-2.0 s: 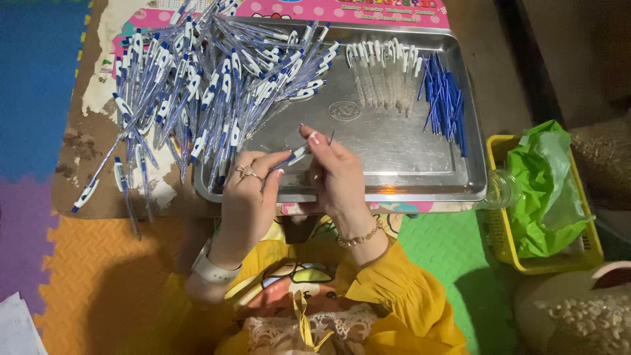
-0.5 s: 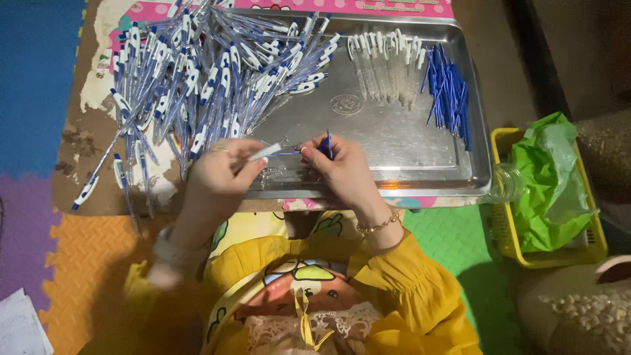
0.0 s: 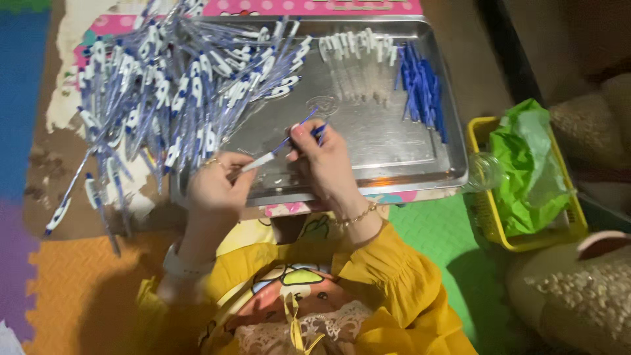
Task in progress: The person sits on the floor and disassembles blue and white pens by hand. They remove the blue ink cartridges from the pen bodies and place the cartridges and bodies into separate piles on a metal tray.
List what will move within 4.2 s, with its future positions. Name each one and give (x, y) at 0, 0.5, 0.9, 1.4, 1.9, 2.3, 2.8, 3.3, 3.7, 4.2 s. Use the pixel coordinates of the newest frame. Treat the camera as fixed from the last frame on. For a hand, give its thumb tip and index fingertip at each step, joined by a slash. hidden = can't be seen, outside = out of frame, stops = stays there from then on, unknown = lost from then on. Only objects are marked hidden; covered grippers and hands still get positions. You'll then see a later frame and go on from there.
clear pen body with white grip: (252, 165) (254, 152) (290, 129) (394, 62) (389, 65) hidden hidden hidden hidden hidden
clear pen body with white grip: hidden hidden hidden hidden hidden hidden (250, 102) (270, 132) (278, 141) (277, 139)
blue ink cartridge: (294, 137) (445, 88) hidden hidden hidden hidden hidden hidden hidden hidden
thin blue poking stick: (312, 115) (321, 142) (329, 163) (405, 65) (310, 121) (292, 135) (295, 140) (294, 141) (293, 142) hidden
left hand: (257, 172)/(254, 167) (251, 168)/(256, 155) (301, 140)/(304, 112) (237, 171)/(236, 151) (235, 103)/(233, 104) (251, 121)/(238, 117) (243, 117)/(239, 115) (259, 147)/(270, 137) (267, 153)/(274, 141) (264, 151)/(271, 140)
right hand: (295, 127)/(296, 136) (435, 88)/(443, 92) (304, 165)/(303, 158) (394, 74)/(402, 75) (312, 132)/(308, 130) (297, 141)/(296, 136) (297, 146)/(296, 143) (297, 144)/(296, 142) (295, 146)/(293, 142) (284, 143)/(284, 139)

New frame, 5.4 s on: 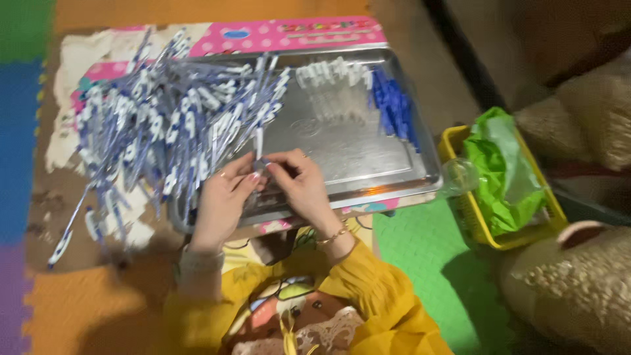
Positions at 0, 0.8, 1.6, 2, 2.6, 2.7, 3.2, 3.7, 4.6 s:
clear pen body with white grip: (259, 153) (256, 157) (256, 160) (256, 160) (258, 158) (259, 158) (260, 172) (251, 178) (208, 160)
blue ink cartridge: hidden hidden hidden hidden hidden hidden hidden (311, 150) (278, 147)
thin blue poking stick: hidden (266, 161) (267, 162) (267, 162) (267, 161) (267, 162) (304, 154) (341, 147) (315, 140)
left hand: (255, 178)/(251, 154) (256, 177)/(253, 156) (253, 178)/(255, 156) (253, 178)/(256, 156) (255, 177)/(255, 154) (255, 177)/(255, 154) (257, 178)/(262, 160) (247, 186)/(254, 178) (197, 166)/(197, 161)
right hand: (269, 165)/(265, 158) (268, 163)/(266, 156) (271, 163)/(265, 158) (271, 163)/(266, 158) (270, 162)/(267, 159) (269, 162)/(267, 159) (284, 148)/(276, 140) (334, 135)/(317, 137) (299, 140)/(292, 145)

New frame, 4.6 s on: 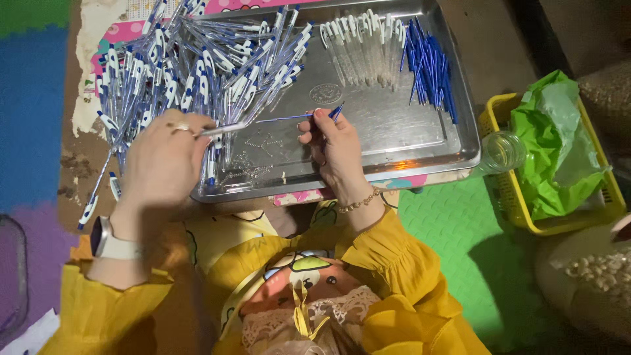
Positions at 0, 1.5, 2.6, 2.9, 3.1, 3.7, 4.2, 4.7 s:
clear pen body with white grip: (217, 130) (248, 132) (391, 46) hidden hidden hidden hidden hidden
clear pen body with white grip: hidden hidden hidden hidden (268, 102) (275, 120) stops
thin blue poking stick: (337, 109) (291, 152) (319, 97) (324, 102) (321, 101) (281, 128) stops
left hand: (209, 136)/(210, 131) (263, 136)/(279, 109) (286, 89)/(281, 77) (275, 80)/(275, 81) (255, 93)/(261, 85) (259, 143)/(271, 123) stops
right hand: (319, 109)/(312, 115) (279, 158)/(277, 154) (326, 106)/(316, 102) (325, 105)/(317, 111) (324, 107)/(314, 107) (287, 133)/(282, 121) stops

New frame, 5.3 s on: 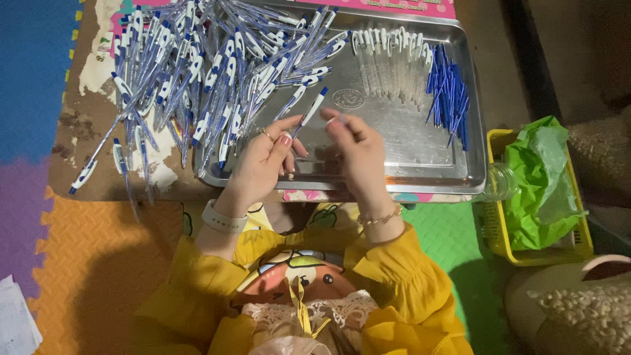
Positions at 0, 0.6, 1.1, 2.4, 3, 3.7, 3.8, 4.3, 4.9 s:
clear pen body with white grip: (307, 117) (315, 124) (318, 130) (245, 146) (294, 155) (275, 128) (296, 123) (370, 111) hidden
blue ink cartridge: hidden hidden (374, 97) (332, 130) (337, 133) (480, 110) hidden hidden hidden
thin blue poking stick: (331, 120) (363, 116) (386, 113) (368, 120) (381, 125) (476, 103) (467, 105) (400, 114) (350, 120)
left hand: (285, 137)/(302, 119) (293, 139)/(311, 131) (291, 138)/(312, 137) (219, 154)/(236, 147) (296, 157)/(293, 146) (279, 152)/(283, 146) (297, 159)/(303, 151) (346, 182)/(358, 159) (273, 114)/(282, 106)
right hand: (325, 122)/(321, 119) (361, 75)/(339, 79) (423, 77)/(400, 72) (343, 119)/(343, 129) (351, 123)/(352, 130) (471, 107)/(479, 113) (464, 98)/(479, 107) (371, 102)/(366, 120) (393, 64)/(380, 81)

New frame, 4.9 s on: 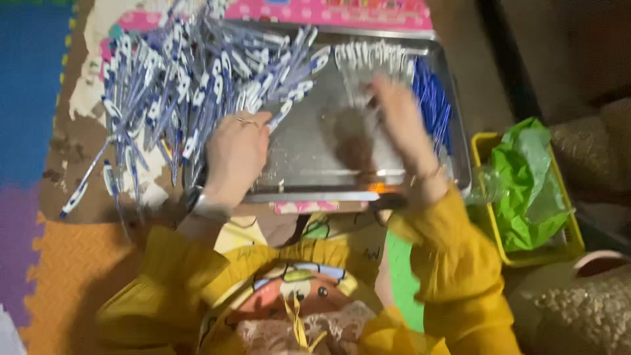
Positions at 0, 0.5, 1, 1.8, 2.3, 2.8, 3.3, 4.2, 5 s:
clear pen body with white grip: (276, 118) (280, 130) (279, 150) (277, 143) (290, 152) (282, 149) (237, 149) (242, 148) hidden
blue ink cartridge: hidden hidden hidden hidden hidden (326, 137) (336, 133) (325, 156) hidden
thin blue poking stick: (335, 132) (296, 138) (287, 150) (310, 150) (336, 125) (344, 139) (380, 130) (347, 137) (399, 117)
left hand: (262, 129)/(270, 121) (271, 149)/(281, 130) (273, 161)/(280, 150) (268, 162)/(275, 145) (271, 164)/(287, 153) (273, 151)/(283, 144) (236, 161)/(238, 146) (236, 130)/(218, 152) (301, 180)/(292, 143)
right hand: (372, 77)/(362, 93) (301, 141)/(300, 138) (291, 155)/(289, 147) (298, 154)/(294, 145) (321, 121)/(305, 115) (324, 134)/(308, 134) (359, 119)/(350, 125) (329, 131)/(317, 138) (393, 126)/(389, 131)

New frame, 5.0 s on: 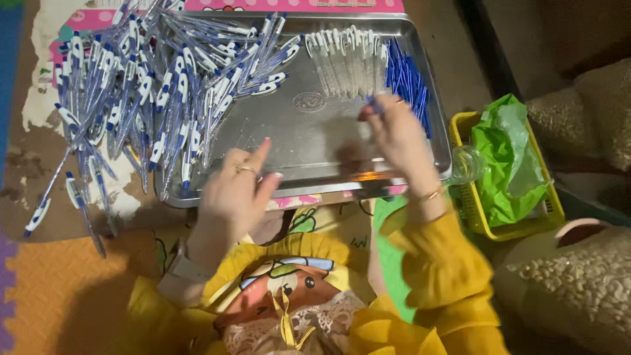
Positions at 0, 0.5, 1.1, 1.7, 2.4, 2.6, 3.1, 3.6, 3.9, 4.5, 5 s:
clear pen body with white grip: hidden hidden (376, 61) (363, 48) hidden hidden hidden hidden hidden hidden hidden
clear pen body with white grip: hidden hidden hidden hidden hidden hidden (256, 128) (259, 144) (261, 147) (255, 146) (271, 157)
thin blue poking stick: (374, 104) (372, 34) (416, 41) (352, 51) (284, 136) (290, 132) (269, 136) (264, 150) (269, 152) (301, 143) (319, 123)
left hand: (277, 178)/(265, 139) (249, 173)/(256, 161) (248, 174)/(257, 164) (249, 174)/(256, 164) (233, 75)/(230, 65) (240, 52)/(233, 56) (244, 154)/(248, 128) (253, 170)/(253, 151) (255, 171)/(253, 152) (250, 169)/(248, 151) (251, 172)/(272, 168)
right hand: (368, 113)/(365, 119) (372, 38)/(379, 48) (409, 51)/(430, 54) (348, 54)/(356, 49) (288, 142)/(278, 133) (297, 140)/(289, 128) (273, 141)/(271, 130) (271, 157)/(267, 145) (272, 156)/(268, 148) (285, 141)/(275, 133) (300, 117)/(280, 118)

